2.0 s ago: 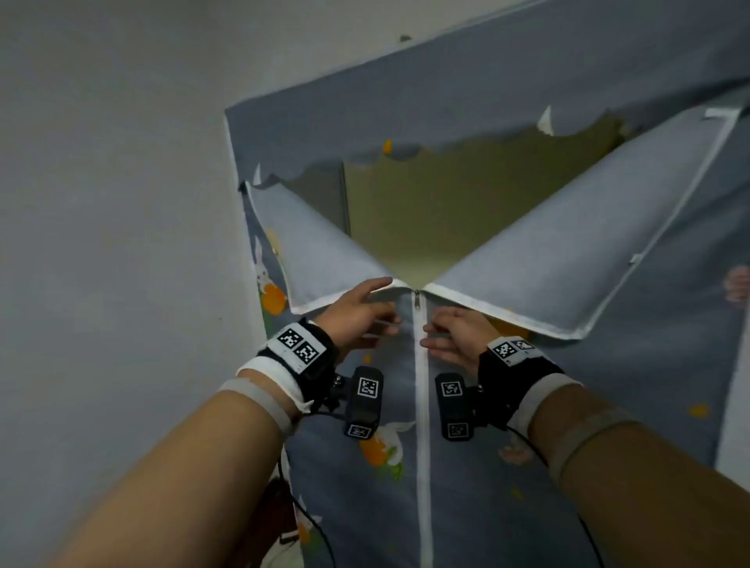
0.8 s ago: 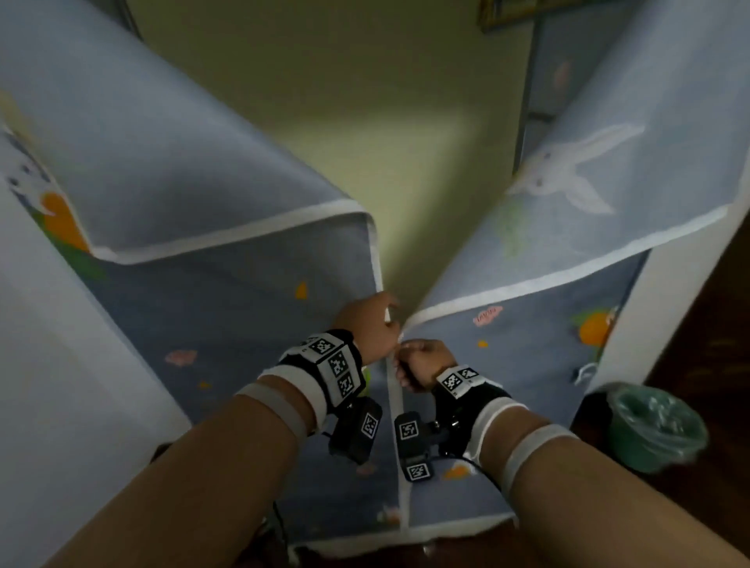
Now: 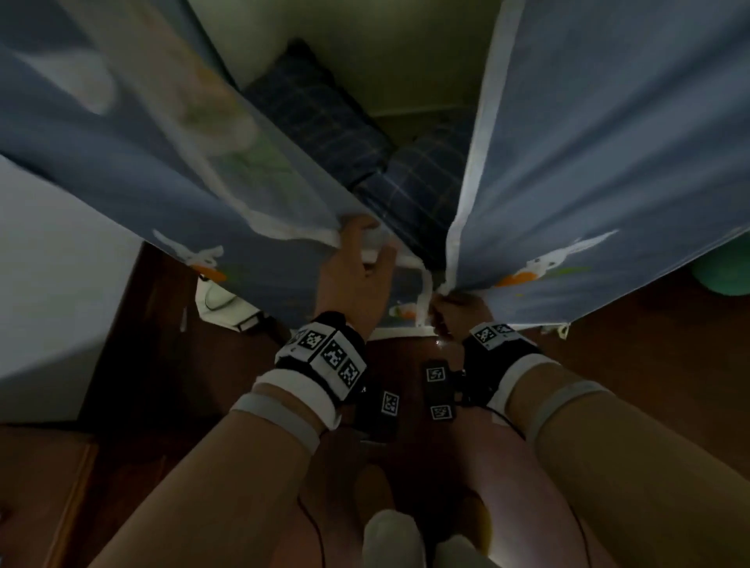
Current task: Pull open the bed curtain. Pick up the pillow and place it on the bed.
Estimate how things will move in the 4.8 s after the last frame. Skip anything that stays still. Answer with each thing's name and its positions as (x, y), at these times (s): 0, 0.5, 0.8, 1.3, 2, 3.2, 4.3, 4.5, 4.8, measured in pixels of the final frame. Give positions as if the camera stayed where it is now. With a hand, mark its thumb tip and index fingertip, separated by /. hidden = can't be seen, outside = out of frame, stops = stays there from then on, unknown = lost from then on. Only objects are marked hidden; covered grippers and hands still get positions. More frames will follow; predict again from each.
grey-blue rabbit-print zippered curtain: (404, 281) (321, 267) (298, 284) outside stops
blue plaid pillow: (424, 187) (424, 187) (424, 187) (424, 187) (551, 126) outside hidden hidden hidden
left hand: (389, 240)/(380, 227) (400, 277)/(382, 265) (362, 297)/(338, 281) (496, 72)/(497, 79) (504, 118)/(460, 107) outside unknown
right hand: (431, 300)/(429, 317) (422, 331)/(420, 335) (422, 332)/(416, 347) (650, 112)/(646, 100) (580, 227)/(601, 238) outside/(653, 17) unknown

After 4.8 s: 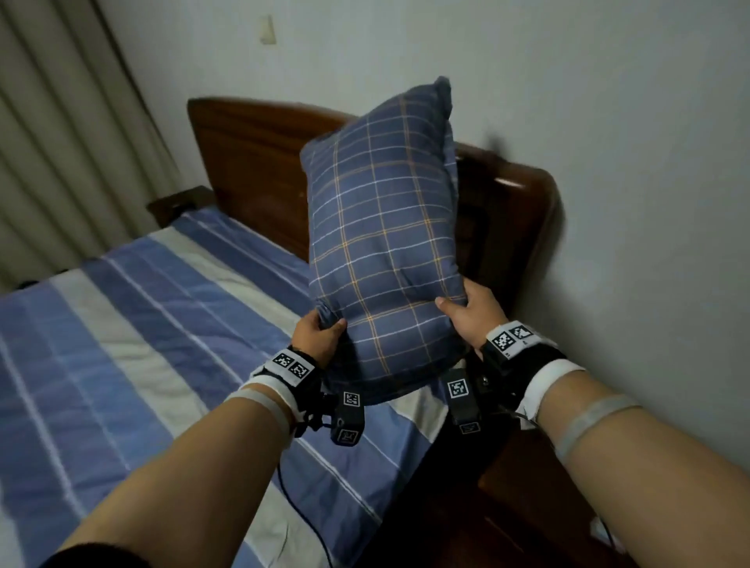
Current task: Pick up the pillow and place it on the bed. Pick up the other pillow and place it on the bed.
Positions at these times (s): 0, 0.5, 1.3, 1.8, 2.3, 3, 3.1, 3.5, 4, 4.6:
blue plaid pillow: (384, 246) (351, 304) (350, 311) (354, 320) stops
left hand: (348, 321)/(343, 316) (346, 352)/(339, 358) (370, 329)/(367, 340) (512, 292)/(512, 295) unknown
right hand: (438, 299)/(437, 283) (397, 301)/(393, 303) (398, 308)/(401, 300) (537, 316)/(535, 303) unknown

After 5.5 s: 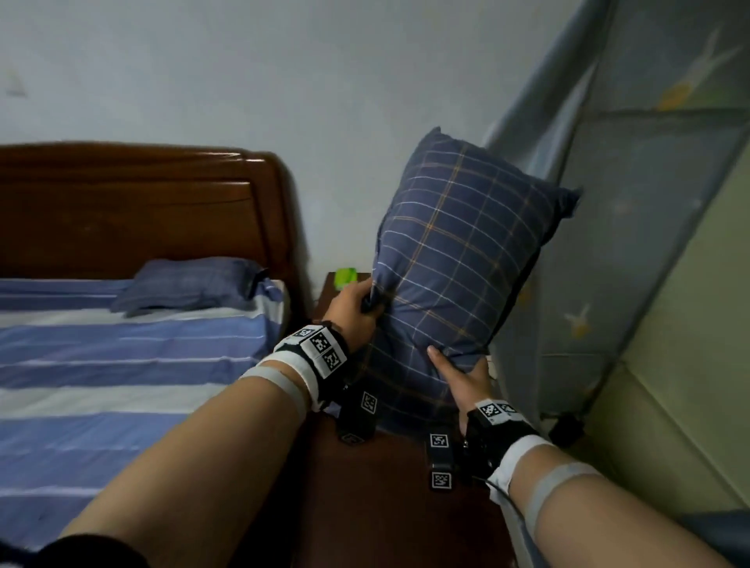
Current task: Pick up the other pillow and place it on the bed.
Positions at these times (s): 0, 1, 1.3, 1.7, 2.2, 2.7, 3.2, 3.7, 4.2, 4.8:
blue plaid pillow: (457, 275) hidden hidden hidden hidden hidden hidden hidden hidden outside

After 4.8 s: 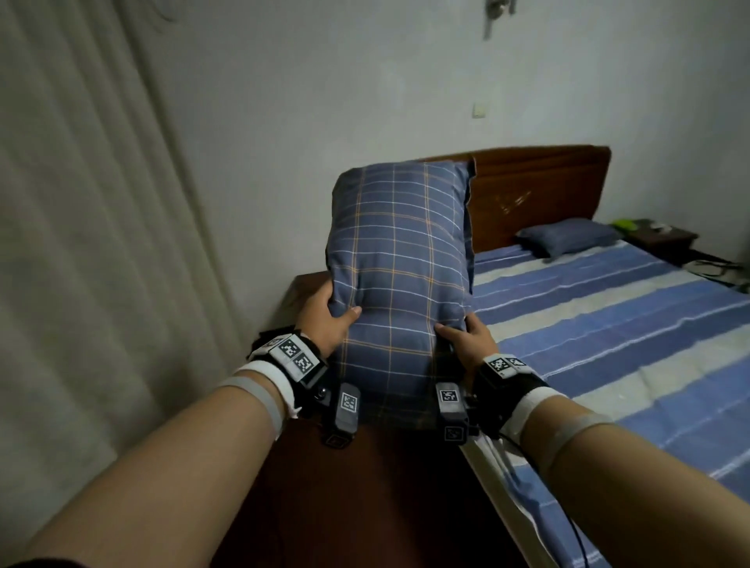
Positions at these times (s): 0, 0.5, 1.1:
blue plaid pillow: (401, 287) (406, 226) (410, 220)
left hand: (362, 308)/(350, 283) (381, 231)/(379, 220) (392, 215)/(395, 211)
right hand: (434, 326)/(439, 315) (419, 250)/(426, 250) (413, 233)/(421, 234)

